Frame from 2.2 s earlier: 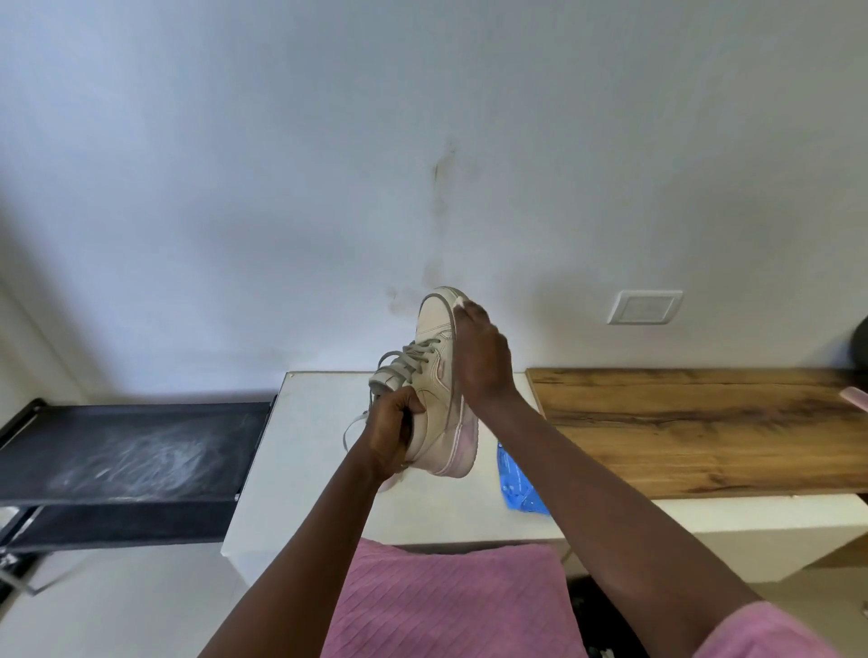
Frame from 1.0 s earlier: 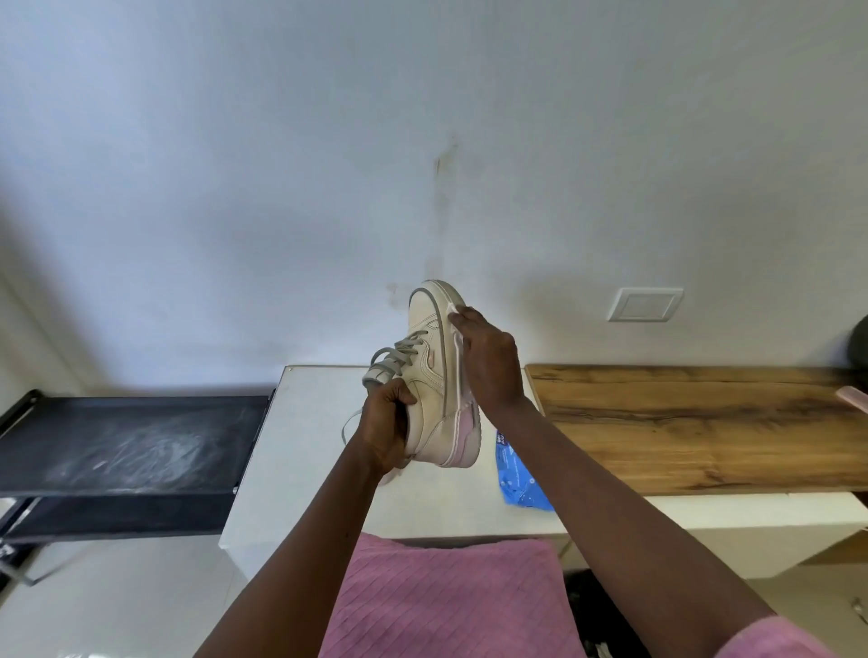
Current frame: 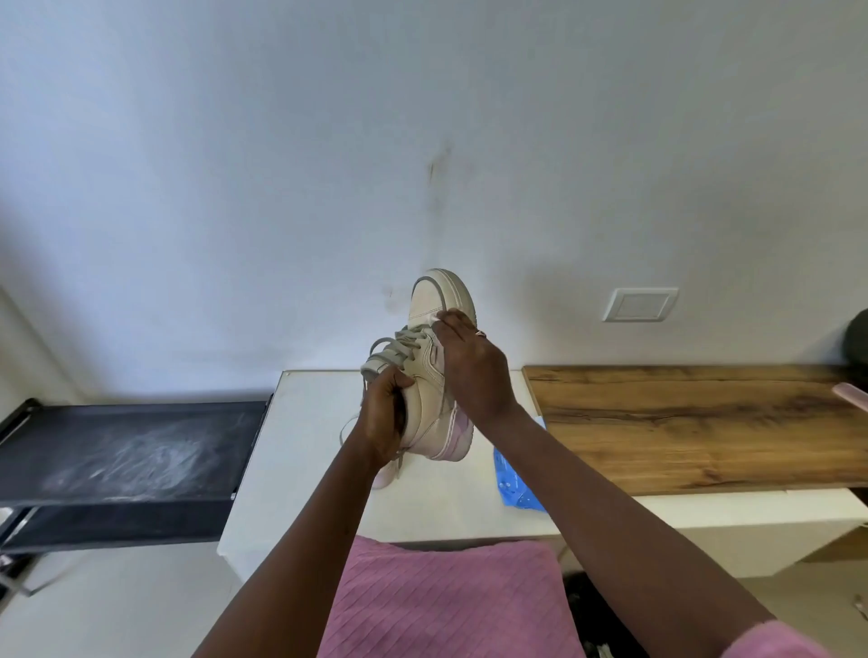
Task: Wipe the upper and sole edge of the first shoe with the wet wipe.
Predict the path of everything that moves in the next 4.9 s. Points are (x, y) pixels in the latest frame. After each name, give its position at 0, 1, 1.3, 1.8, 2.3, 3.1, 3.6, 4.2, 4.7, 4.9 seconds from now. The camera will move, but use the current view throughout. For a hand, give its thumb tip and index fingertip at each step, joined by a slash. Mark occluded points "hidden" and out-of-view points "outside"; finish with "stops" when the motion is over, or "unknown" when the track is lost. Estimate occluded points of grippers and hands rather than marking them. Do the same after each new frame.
cream sneaker with grey laces: (427, 369) (431, 370) (422, 370) (421, 368) (407, 360) (418, 374) (402, 371) (401, 374) (401, 371) (400, 365)
white wet wipe: (437, 322) (447, 322) (432, 367) (431, 342) (413, 389) (407, 365) (411, 395) (418, 373) (416, 382) (410, 377)
left hand: (413, 375)/(434, 360) (376, 334)/(423, 340) (370, 343)/(430, 348) (372, 343)/(430, 349) (358, 342)/(423, 353) (388, 346)/(435, 363) (377, 341)/(421, 366) (372, 345)/(424, 366) (370, 348)/(422, 360) (370, 343)/(421, 356)
right hand: (451, 341)/(433, 329) (462, 343)/(441, 330) (441, 386)/(432, 368) (449, 367)/(433, 339) (431, 402)/(413, 393) (417, 378)/(403, 367) (424, 414)/(410, 404) (430, 400)/(414, 385) (429, 399)/(412, 396) (425, 403)/(405, 382)

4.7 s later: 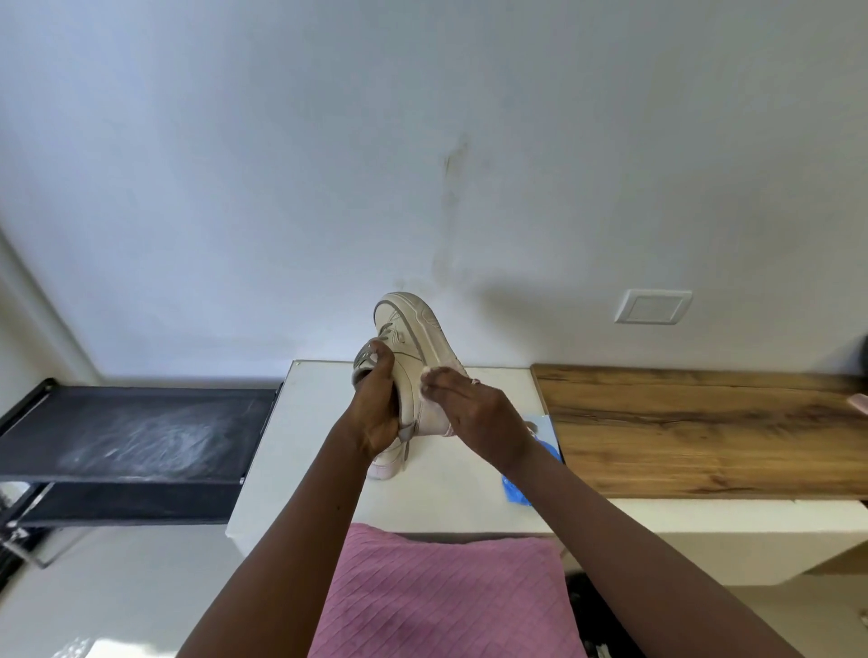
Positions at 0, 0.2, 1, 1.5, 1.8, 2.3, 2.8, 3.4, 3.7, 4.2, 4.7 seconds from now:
cream sneaker with grey laces: (411, 364) (411, 358) (415, 360) (435, 358) (420, 346) (441, 355) (438, 357) (441, 361) (433, 356) (407, 347) (417, 351)
white wet wipe: (426, 374) (420, 370) (406, 401) (440, 321) (434, 366) (464, 295) (466, 314) (460, 307) (456, 316) (444, 387) (435, 343)
left hand: (382, 339)/(432, 353) (382, 334)/(432, 350) (354, 330)/(434, 348) (436, 354)/(452, 347) (411, 338)/(439, 342) (440, 352)/(452, 344) (428, 351)/(439, 344) (437, 358)/(442, 351) (420, 350)/(429, 346) (393, 338)/(412, 340) (404, 347)/(429, 343)
right hand: (439, 392)/(422, 388) (434, 396)/(415, 374) (429, 403)/(409, 398) (459, 330)/(441, 310) (449, 394)/(433, 369) (475, 313)/(463, 304) (487, 333)/(466, 317) (477, 321)/(461, 312) (468, 344)/(451, 330) (463, 423)/(443, 394) (450, 354)/(436, 342)

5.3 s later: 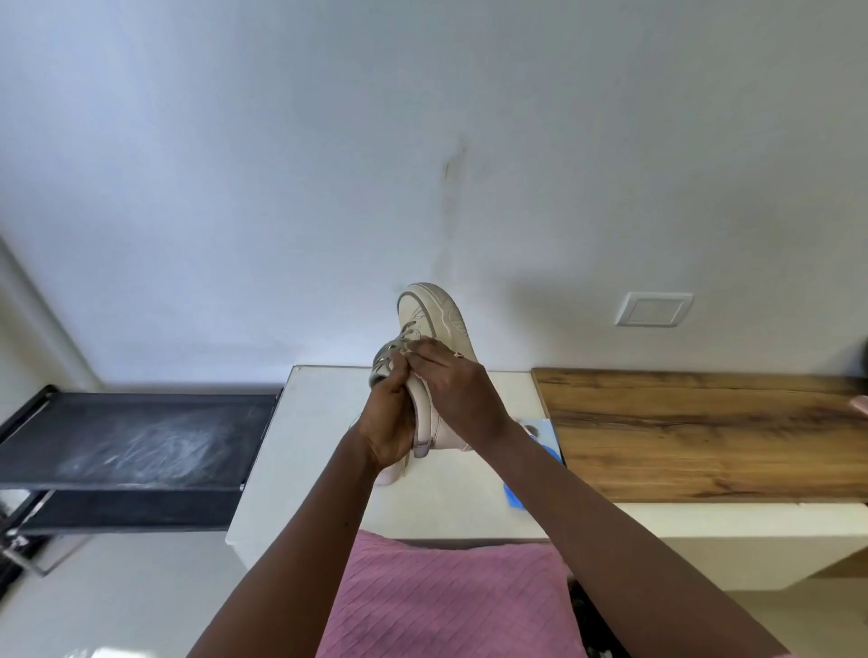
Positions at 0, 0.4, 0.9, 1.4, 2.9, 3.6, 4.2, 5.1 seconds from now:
cream sneaker with grey laces: (422, 366) (416, 369) (418, 371) (421, 365) (422, 355) (437, 358) (420, 349) (423, 339)
white wet wipe: (410, 345) (419, 414) (424, 416) (440, 378) (443, 362) (455, 311) (470, 376) (454, 335)
left hand: (404, 350)/(452, 351) (383, 347)/(439, 359) (388, 347)/(438, 360) (409, 353)/(442, 360) (418, 343)/(455, 355) (468, 426)/(471, 397) (453, 406)/(451, 366) (439, 407)/(448, 370)
right hand: (415, 364)/(402, 355) (435, 424)/(420, 419) (440, 413)/(422, 418) (459, 400)/(436, 383) (467, 379)/(440, 368) (470, 314)/(456, 314) (492, 399)/(481, 399) (469, 347)/(448, 335)

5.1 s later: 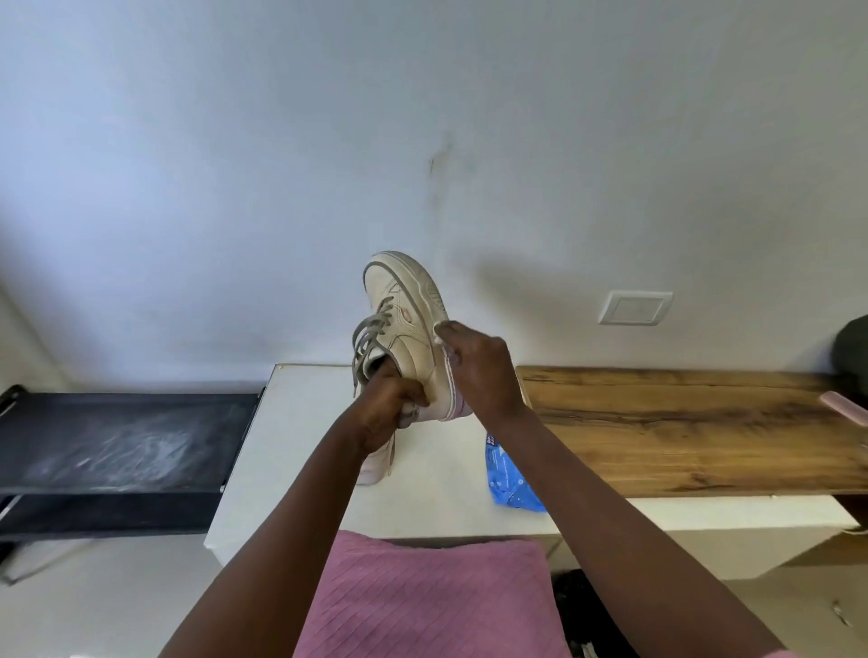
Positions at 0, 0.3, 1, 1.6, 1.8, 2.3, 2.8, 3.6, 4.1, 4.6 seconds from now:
cream sneaker with grey laces: (408, 338) (403, 343) (403, 340) (401, 345) (398, 346) (413, 355) (411, 359) (406, 338) (439, 337) (427, 339)
white wet wipe: (439, 334) (443, 362) (421, 365) (423, 360) (420, 380) (411, 389) (432, 371) (460, 377) (458, 352) (456, 328)
left hand: (424, 406)/(433, 368) (421, 402)/(428, 357) (408, 359)/(441, 346) (388, 331)/(437, 334) (381, 331)/(427, 332) (396, 342)/(440, 361) (408, 350)/(439, 356) (426, 387)/(432, 354) (438, 383)/(449, 370) (421, 382)/(435, 364)
right hand: (454, 346)/(433, 333) (459, 377)/(442, 365) (444, 361)/(421, 364) (444, 371)/(422, 361) (442, 390)/(419, 384) (425, 376)/(407, 376) (457, 381)/(429, 383) (469, 386)/(452, 363) (474, 284)/(459, 275) (472, 333)/(452, 315)

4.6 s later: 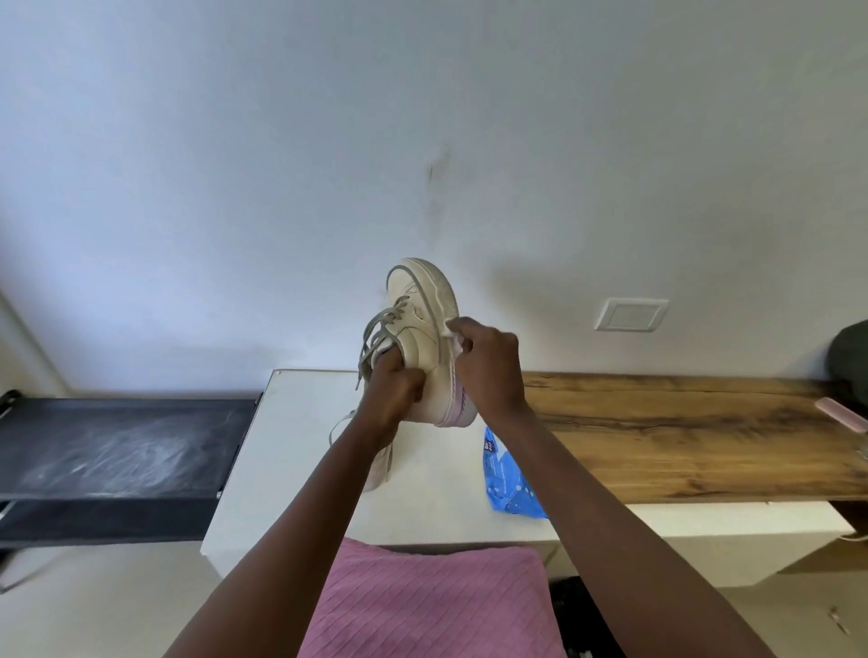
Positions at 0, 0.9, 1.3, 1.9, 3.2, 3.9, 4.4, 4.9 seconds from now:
cream sneaker with grey laces: (425, 345) (413, 353) (410, 352) (407, 362) (407, 347) (407, 365) (416, 365) (417, 364)
white wet wipe: (453, 334) (406, 389) (432, 355) (418, 376) (437, 341) (412, 378) (416, 378) (423, 376)
left hand: (418, 388)/(432, 370) (386, 320)/(438, 340) (387, 324)/(430, 332) (376, 327)/(413, 339) (407, 346)/(430, 336) (385, 338)/(425, 360) (395, 336)/(431, 352) (424, 353)/(436, 355)
right hand: (469, 340)/(449, 321) (422, 391)/(403, 393) (452, 375)/(430, 363) (439, 397)/(413, 380) (452, 338)/(442, 350) (431, 391)/(408, 384) (442, 384)/(414, 379) (447, 396)/(419, 378)

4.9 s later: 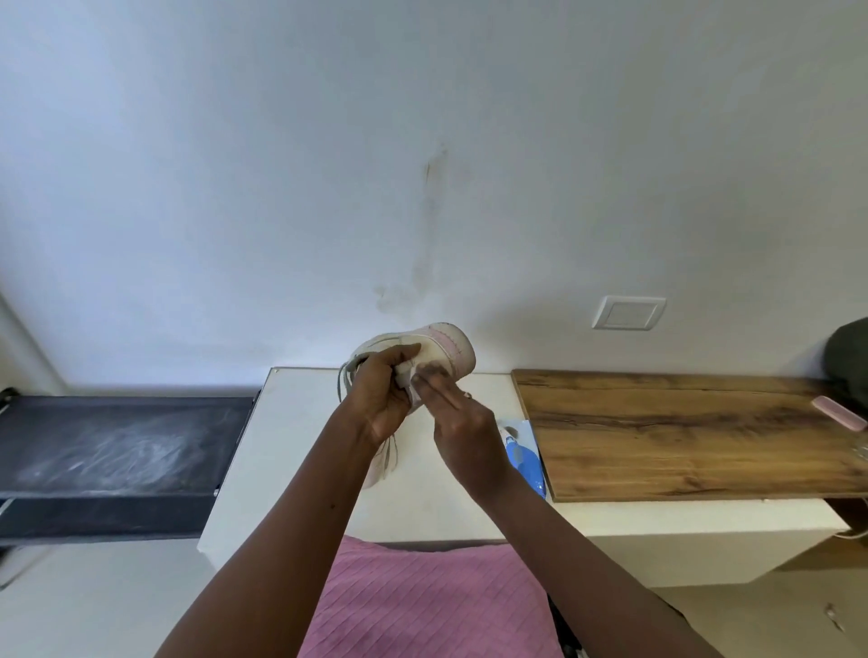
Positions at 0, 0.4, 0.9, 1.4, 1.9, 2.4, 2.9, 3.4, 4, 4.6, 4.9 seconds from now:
cream sneaker with grey laces: (414, 361) (422, 354) (424, 379) (422, 362) (424, 363) (428, 365) (430, 366) (408, 356) (397, 353) (396, 342) (388, 334)
white wet wipe: (419, 373) (426, 337) (409, 338) (405, 353) (432, 378) (420, 363) (432, 336) (429, 335) (426, 344) (444, 330) (454, 335)
left hand: (420, 350)/(432, 352) (416, 318)/(448, 338) (411, 334)/(440, 334) (386, 305)/(451, 331) (381, 306)/(439, 317) (398, 318)/(451, 334) (439, 366)/(464, 347) (441, 384)/(463, 363) (452, 402)/(468, 397) (432, 393)/(443, 374) (428, 390)/(437, 368)
right hand: (443, 393)/(416, 375) (442, 357)/(425, 340) (427, 354)/(407, 337) (422, 370)/(408, 353) (441, 389)/(435, 372) (435, 386)/(421, 365) (449, 340)/(436, 338) (448, 356)/(428, 351) (446, 353)/(424, 350) (459, 335)/(440, 324) (469, 336)/(447, 319)

